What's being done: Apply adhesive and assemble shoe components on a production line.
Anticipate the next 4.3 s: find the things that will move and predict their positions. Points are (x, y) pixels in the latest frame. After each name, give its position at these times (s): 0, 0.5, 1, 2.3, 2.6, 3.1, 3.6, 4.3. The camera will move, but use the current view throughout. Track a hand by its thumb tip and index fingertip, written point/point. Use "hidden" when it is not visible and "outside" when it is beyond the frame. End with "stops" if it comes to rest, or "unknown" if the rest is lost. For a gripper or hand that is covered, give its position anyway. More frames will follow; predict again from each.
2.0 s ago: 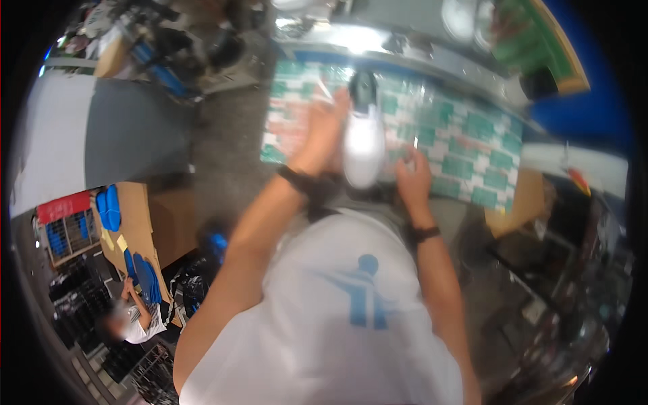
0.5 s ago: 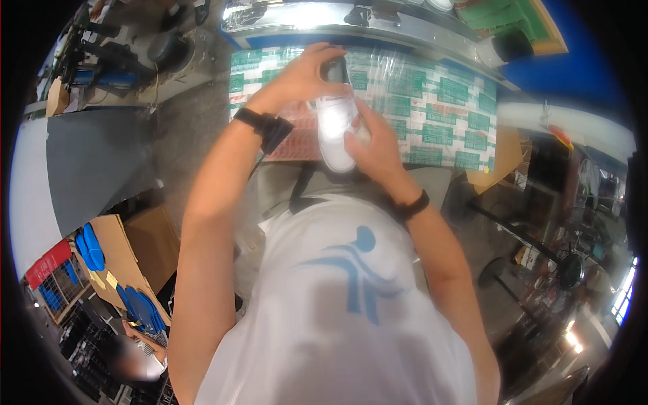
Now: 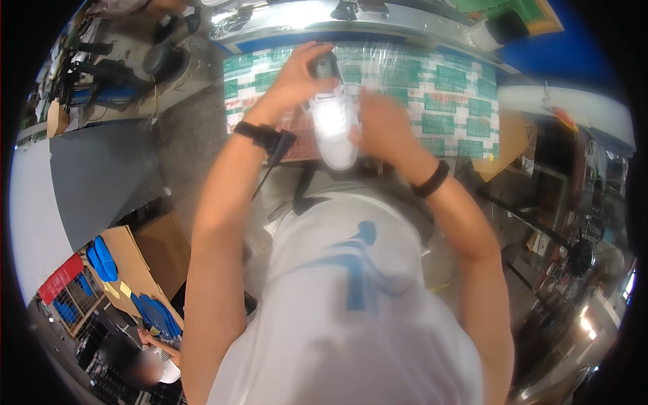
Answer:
thin metal lace hook tool: (356, 122) (356, 123) (366, 146) (330, 151) (335, 154) (354, 153) (353, 157) (351, 161)
right hand: (360, 129)/(367, 100) (348, 139)/(356, 104) (359, 160)/(368, 118) (323, 161)/(330, 119) (325, 166)/(329, 124) (340, 164)/(345, 125) (345, 163)/(352, 122) (342, 170)/(349, 126)

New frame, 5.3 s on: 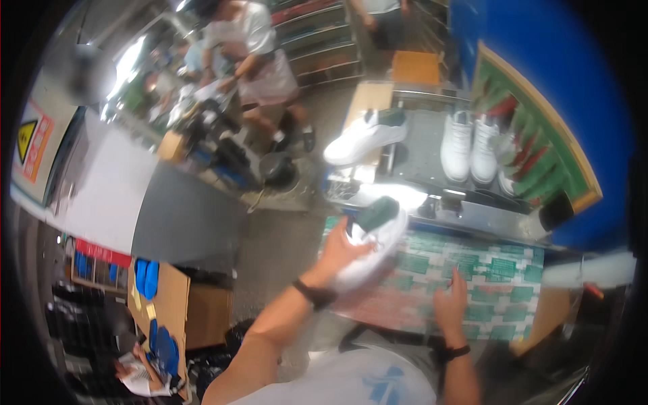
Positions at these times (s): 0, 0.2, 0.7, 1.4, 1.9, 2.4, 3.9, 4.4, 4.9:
white sneaker with green collar: (370, 243) (368, 166) (349, 159) stops
white sneaker with green collar: (457, 147) (457, 147) (456, 148) (419, 241) (409, 289) (406, 283) (407, 293) stops
thin metal lace hook tool: (452, 282) (448, 295) (436, 298) (441, 296) (449, 304) (402, 295) (429, 303) (425, 361) (428, 300)
left hand: (377, 246)/(365, 227) (378, 170)/(364, 140) (461, 152)/(448, 141) (420, 248)/(408, 218) (409, 266)/(398, 256) (413, 267)/(420, 242) (421, 273)/(430, 251) stops
right hand: (440, 292)/(454, 270) (442, 294)/(455, 276) (433, 297)/(443, 284) (437, 293)/(452, 275) (435, 310)/(455, 293) (395, 309)/(406, 281) (420, 313)/(438, 285) (420, 362)/(438, 335) (424, 308)/(430, 289)

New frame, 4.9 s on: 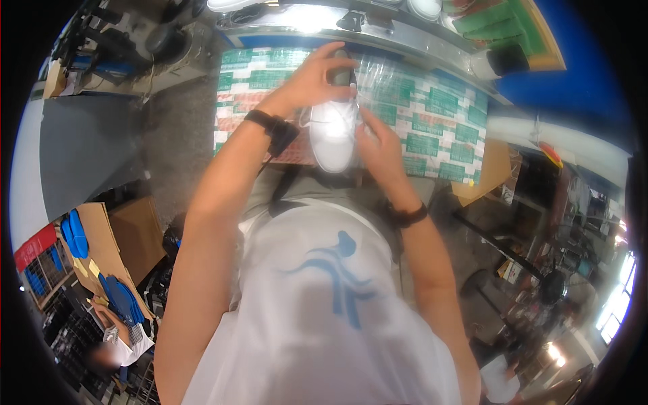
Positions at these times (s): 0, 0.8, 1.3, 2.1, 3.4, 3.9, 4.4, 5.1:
white sneaker with green collar: (334, 119) (332, 117) (330, 116) (334, 117) (335, 114) (335, 117) (327, 113) (282, 68)
thin metal lace hook tool: (361, 122) (355, 184) (332, 147) (335, 171) (352, 163) (349, 172) (364, 123) (377, 114)
left hand: (350, 93)/(355, 66) (353, 94)/(356, 66) (357, 96)/(360, 67) (351, 94)/(357, 64) (348, 98)/(356, 67) (348, 99)/(357, 68) (331, 93)/(340, 49) (280, 76)/(264, 63)
right hand: (360, 131)/(361, 110) (344, 191)/(359, 147) (321, 152)/(332, 111) (326, 171)/(338, 129) (340, 166)/(357, 128) (338, 174)/(354, 136) (349, 145)/(363, 110) (369, 118)/(380, 99)

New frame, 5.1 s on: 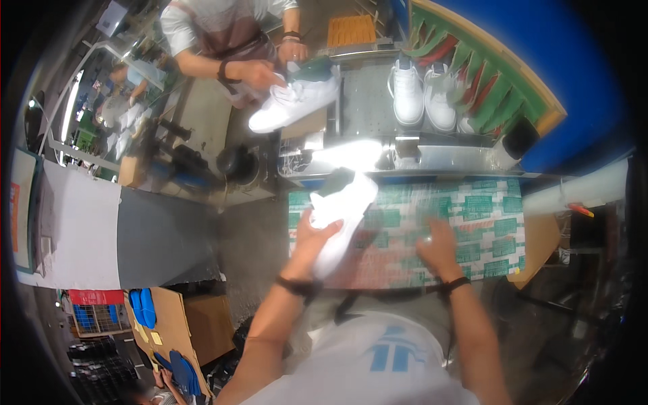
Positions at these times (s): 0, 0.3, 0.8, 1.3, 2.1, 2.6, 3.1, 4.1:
white sneaker with green collar: (339, 218) (331, 123) (300, 97) (300, 97) (300, 97) hidden hidden hidden
white sneaker with green collar: (407, 93) (407, 93) (384, 89) (413, 89) (370, 245) (370, 245) (374, 238) (374, 250)
thin metal lace hook tool: (425, 236) (431, 248) (407, 242) (408, 242) (414, 237) (378, 279) (345, 272) (410, 251)
left hand: (339, 220)/(326, 206) (325, 135)/(315, 116) (369, 89)/(360, 79) (423, 168)/(413, 138) (314, 205)/(305, 188) (332, 201)/(322, 177) (377, 220)/(378, 187) (379, 224)/(378, 188)
right hand: (419, 240)/(426, 221) (428, 248)/(434, 235) (403, 241)/(411, 228) (403, 244)/(411, 235) (404, 247)/(418, 229) (369, 283)/(377, 247) (336, 280)/(340, 253) (405, 256)/(419, 236)

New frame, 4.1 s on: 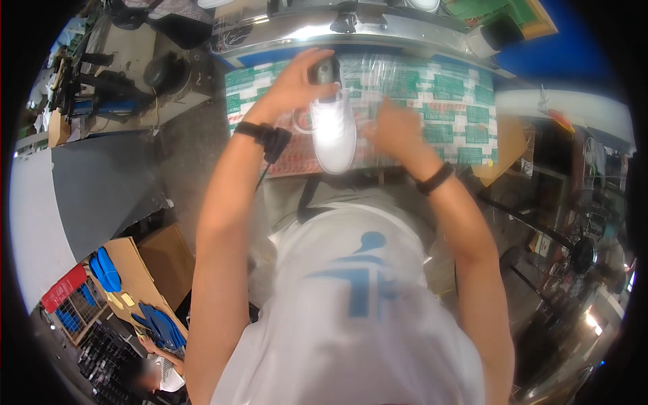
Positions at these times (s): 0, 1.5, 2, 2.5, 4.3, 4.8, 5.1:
thin metal lace hook tool: (374, 124) (357, 141) (372, 165) (382, 139) (342, 171) (317, 173) (348, 189)
right hand: (368, 128)/(383, 107) (347, 147)/(355, 106) (359, 174)/(362, 129) (370, 150)/(373, 122) (332, 177)/(333, 131) (307, 182)/(308, 140) (334, 194)/(333, 151)

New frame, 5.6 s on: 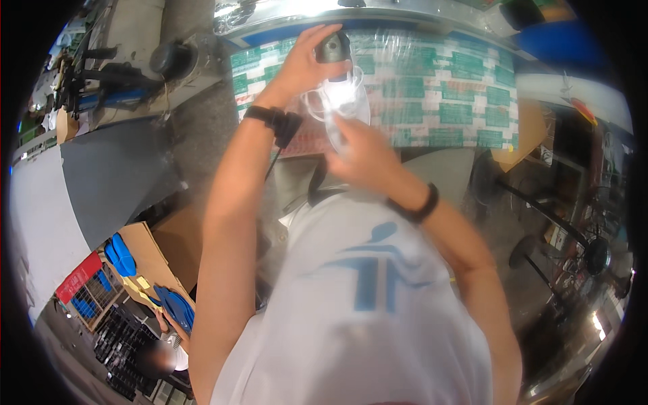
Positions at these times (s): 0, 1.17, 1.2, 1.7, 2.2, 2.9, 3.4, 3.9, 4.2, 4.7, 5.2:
white sneaker with green collar: (342, 99) (326, 94) (326, 95) (292, 74) outside outside outside outside outside hidden hidden
white sneaker with green collar: hidden outside outside outside outside outside outside (341, 97) (340, 94) (342, 96) (348, 98)
thin metal lace hook tool: (339, 144) (362, 113) (365, 115) (404, 102) (407, 102) (403, 120) (405, 120) (408, 109) (415, 96) (348, 122) (315, 184)
left hand: (347, 67)/(340, 27) (310, 77)/(296, 53) (308, 77)/(296, 58) (289, 60)/(268, 45) outside outside outside (357, 100)/(321, 82) (278, 72)/(272, 68) (339, 66)/(324, 33) (339, 67)/(330, 30)
right hand: (334, 155)/(340, 112) (357, 134)/(354, 92) (360, 132)/(357, 91) (399, 105)/(405, 82) (401, 107)/(405, 88) (397, 117)/(401, 99) (399, 117)/(402, 100) (402, 109)/(407, 95) (398, 107)/(415, 82) (344, 124)/(341, 80) (315, 190)/(303, 160)

